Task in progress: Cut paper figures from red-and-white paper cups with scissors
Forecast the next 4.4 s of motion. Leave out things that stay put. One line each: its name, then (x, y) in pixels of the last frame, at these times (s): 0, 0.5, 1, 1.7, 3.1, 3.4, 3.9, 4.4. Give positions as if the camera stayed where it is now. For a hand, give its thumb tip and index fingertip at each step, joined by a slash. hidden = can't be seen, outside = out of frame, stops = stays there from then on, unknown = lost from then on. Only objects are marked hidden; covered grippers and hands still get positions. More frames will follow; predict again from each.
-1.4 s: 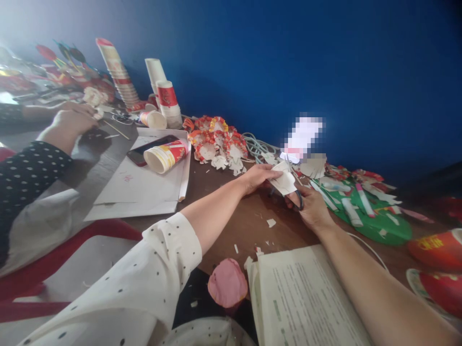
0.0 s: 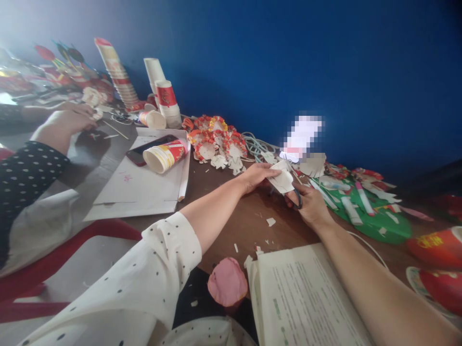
white paper cup cutout: (282, 178) (281, 178) (280, 177) (278, 175) (275, 161) stops
left hand: (283, 171)/(281, 172) (288, 175)/(284, 174) (287, 175)/(283, 173) (285, 173)/(283, 171) (278, 167)/(278, 165) stops
right hand: (282, 190)/(285, 195) (282, 190)/(285, 197) (282, 189)/(283, 194) (283, 189)/(283, 192) (280, 190)/(276, 186) stops

